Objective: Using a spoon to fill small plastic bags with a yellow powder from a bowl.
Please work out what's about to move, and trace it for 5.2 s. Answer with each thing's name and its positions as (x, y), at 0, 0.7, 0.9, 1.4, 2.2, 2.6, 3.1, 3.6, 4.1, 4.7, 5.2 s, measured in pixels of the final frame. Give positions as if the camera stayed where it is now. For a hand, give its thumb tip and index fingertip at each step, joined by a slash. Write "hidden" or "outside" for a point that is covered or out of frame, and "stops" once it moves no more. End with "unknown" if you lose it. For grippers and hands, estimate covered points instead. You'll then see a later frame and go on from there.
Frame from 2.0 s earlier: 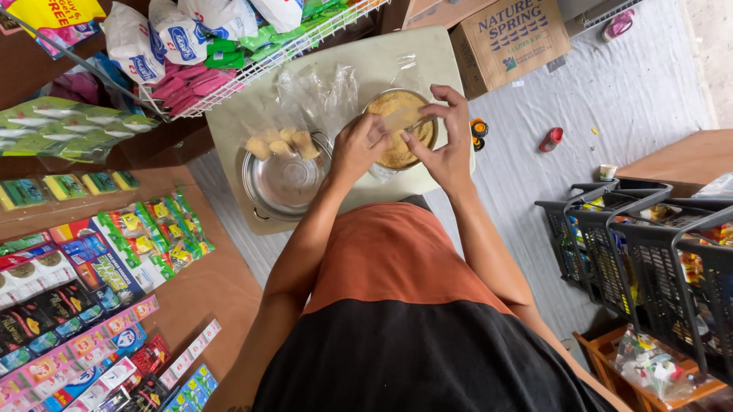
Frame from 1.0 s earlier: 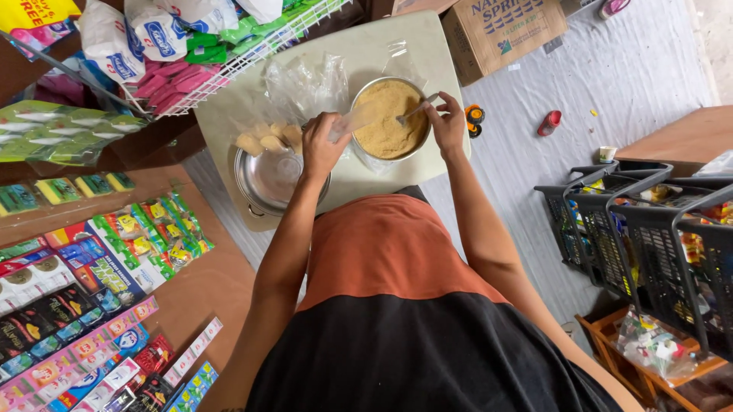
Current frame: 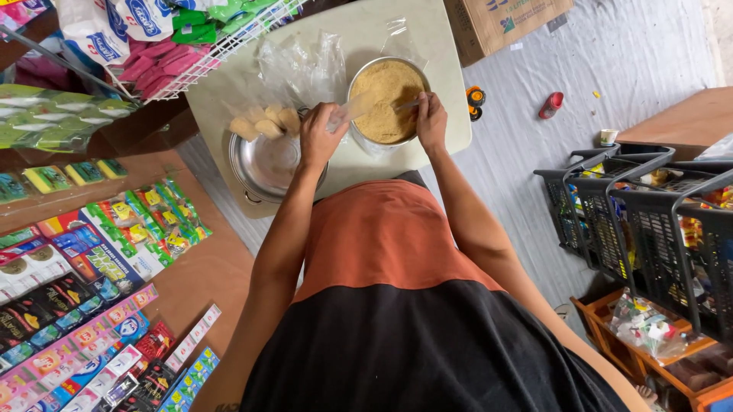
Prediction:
small clear plastic bag: (352, 109) (359, 109) (361, 109) (360, 110) (352, 104) (353, 105) (358, 111) (359, 109) (362, 107) (368, 104) (366, 98)
metal spoon: (410, 104) (421, 88) (410, 93) (374, 110) (420, 91) (409, 92) (398, 99) (430, 84) (405, 93) (412, 97) (450, 82)
left hand: (345, 120)/(337, 108) (350, 118)/(341, 106) (354, 116)/(345, 107) (365, 119)/(353, 100) (352, 116)/(341, 105) (351, 117)/(341, 106) (353, 122)/(342, 112) (355, 112)/(344, 111) (368, 112)/(356, 104) (381, 110)/(371, 98) (366, 110)/(359, 103)
right hand: (422, 92)/(417, 98) (463, 68)/(449, 78) (441, 74)/(432, 83) (386, 112)/(382, 107) (449, 84)/(438, 87) (425, 84)/(420, 86) (413, 89)/(405, 94) (481, 67)/(462, 76) (438, 77)/(425, 85) (443, 95)/(436, 97) (500, 85)/(482, 85)

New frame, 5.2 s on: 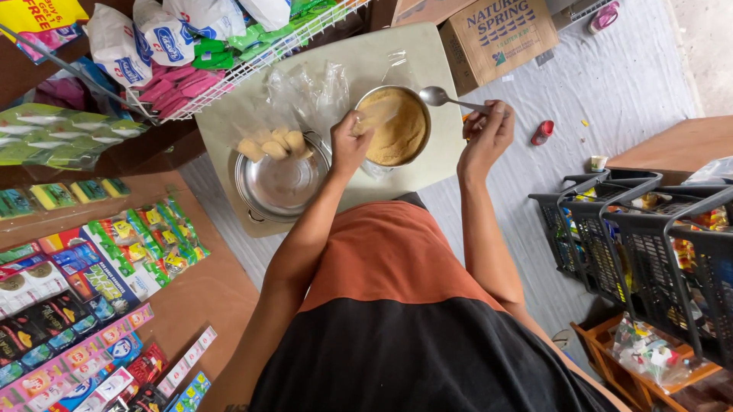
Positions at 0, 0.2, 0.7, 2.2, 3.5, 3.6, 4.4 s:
small clear plastic bag: (373, 116) (365, 118) (363, 119) (378, 120) (372, 125) (370, 123) (353, 131)
metal spoon: (455, 102) (429, 111) (405, 126) (418, 109) (416, 119) (424, 116) (400, 114)
left hand: (373, 127)/(367, 120) (364, 128)/(358, 121) (361, 131)/(351, 127) (384, 127)/(378, 119) (385, 131)/(374, 115) (382, 129)/(373, 114) (360, 134)/(349, 128)
right hand: (502, 104)/(485, 105) (455, 106)/(446, 106) (414, 125)/(415, 124) (448, 95)/(437, 101) (445, 117)/(438, 117) (468, 103)/(456, 107) (405, 109)/(402, 108)

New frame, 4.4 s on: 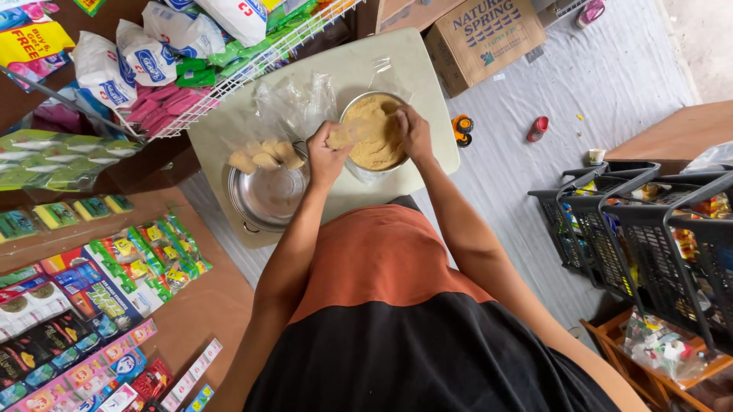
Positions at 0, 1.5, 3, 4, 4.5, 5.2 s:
metal spoon: (395, 116) (387, 120) (390, 132) (412, 108) (374, 130) (376, 133)
left hand: (355, 137)/(344, 132) (367, 136)/(355, 125) (354, 140)/(343, 130) (358, 139)/(348, 126) (371, 140)/(361, 125) (371, 138)/(359, 124)
right hand: (400, 110)/(397, 110) (409, 106)/(402, 111) (399, 120)/(398, 123) (457, 87)/(441, 96) (391, 122)/(388, 123) (392, 133)/(387, 131)

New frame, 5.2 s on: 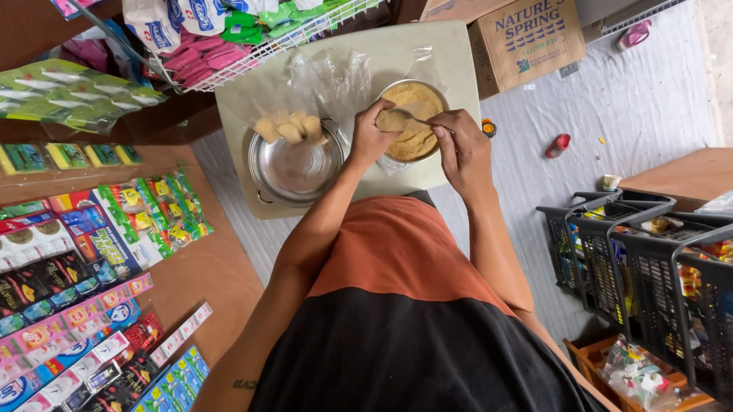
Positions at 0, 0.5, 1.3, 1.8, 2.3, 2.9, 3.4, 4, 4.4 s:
small clear plastic bag: (394, 119) (391, 118) (381, 119) (381, 120) (386, 121) (391, 123) (388, 118) (377, 122) (380, 123)
metal spoon: (420, 121) (463, 110) (421, 121) (434, 118) (459, 111) (415, 125) (462, 116) (438, 136) (444, 132)
left hand: (405, 127)/(396, 110) (398, 126)/(390, 111) (388, 126)/(378, 114) (387, 127)/(377, 115) (392, 126)/(384, 114) (402, 132)/(395, 110) (394, 130)/(387, 108) (384, 131)/(376, 113) (387, 132)/(379, 112)
right hand: (437, 124)/(433, 121) (520, 110)/(503, 112) (430, 116)/(425, 118) (462, 111)/(450, 115) (507, 98)/(487, 105) (428, 126)/(426, 120) (512, 114)/(496, 117) (447, 125)/(446, 128) (461, 122)/(451, 128)

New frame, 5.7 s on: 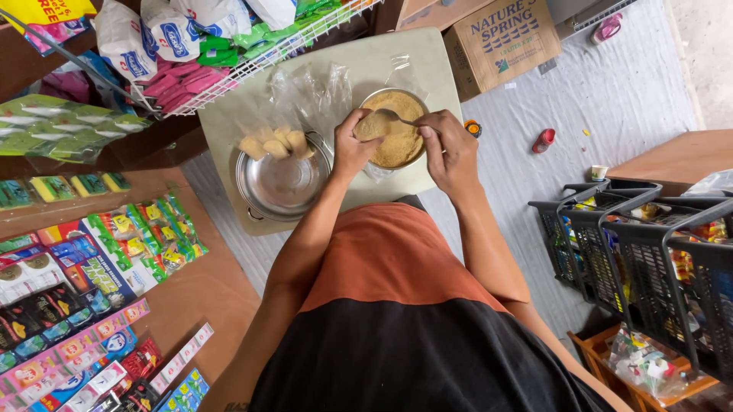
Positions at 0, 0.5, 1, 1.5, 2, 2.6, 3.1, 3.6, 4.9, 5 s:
metal spoon: (405, 121) (444, 98) (406, 139) (418, 122) (435, 106) (398, 124) (408, 126) (427, 108) (449, 103) (445, 107)
left hand: (385, 135)/(375, 114) (377, 135)/(367, 118) (371, 134)/(362, 118) (370, 136)/(360, 118) (373, 136)/(364, 118) (379, 137)/(371, 118) (379, 136)/(370, 116) (374, 136)/(364, 118) (379, 138)/(370, 117) (382, 137)/(372, 118)
right hand: (425, 123)/(420, 122) (498, 87)/(480, 93) (414, 129)/(412, 132) (448, 111)/(437, 116) (484, 86)/(465, 96) (416, 122)/(412, 121) (432, 130)/(429, 132) (462, 97)/(450, 102) (498, 82)/(480, 92) (490, 87)/(473, 96)

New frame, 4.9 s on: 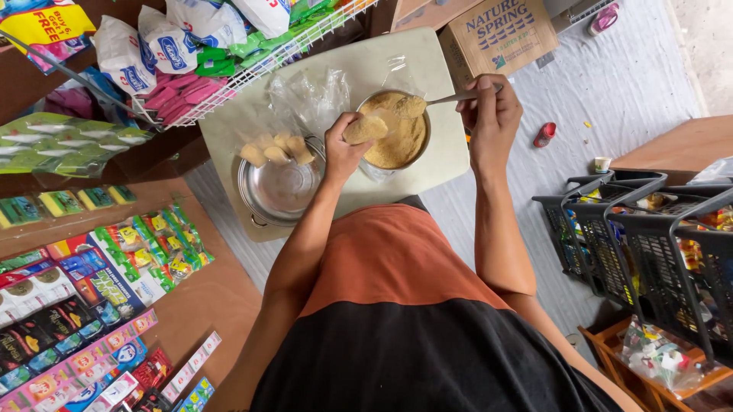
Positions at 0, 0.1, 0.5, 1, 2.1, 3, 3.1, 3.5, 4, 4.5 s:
small clear plastic bag: (365, 129) (366, 129) (369, 132) (366, 128) (360, 128) (385, 121) (390, 123) (399, 116) (396, 113) (393, 110)
metal spoon: (440, 101) (436, 105) (397, 126) (407, 128) (400, 129) hidden hidden hidden hidden hidden
left hand: (374, 139)/(363, 119) (376, 138)/(365, 119) (381, 140)/(373, 122) (380, 137)/(370, 119) (371, 135)/(361, 118) (395, 130)/(384, 112) (398, 130)/(389, 111) (407, 123)/(397, 109) (406, 115)/(392, 104) (411, 115)/(393, 101)
right hand: (488, 77)/(471, 88) (479, 83)/(464, 93) (419, 115)/(416, 118) (430, 127)/(427, 130) (398, 131)/(403, 123) (390, 129)/(397, 96) (403, 115)/(395, 94) (404, 110)/(404, 75) (412, 110)/(432, 91) (411, 103)/(416, 99)

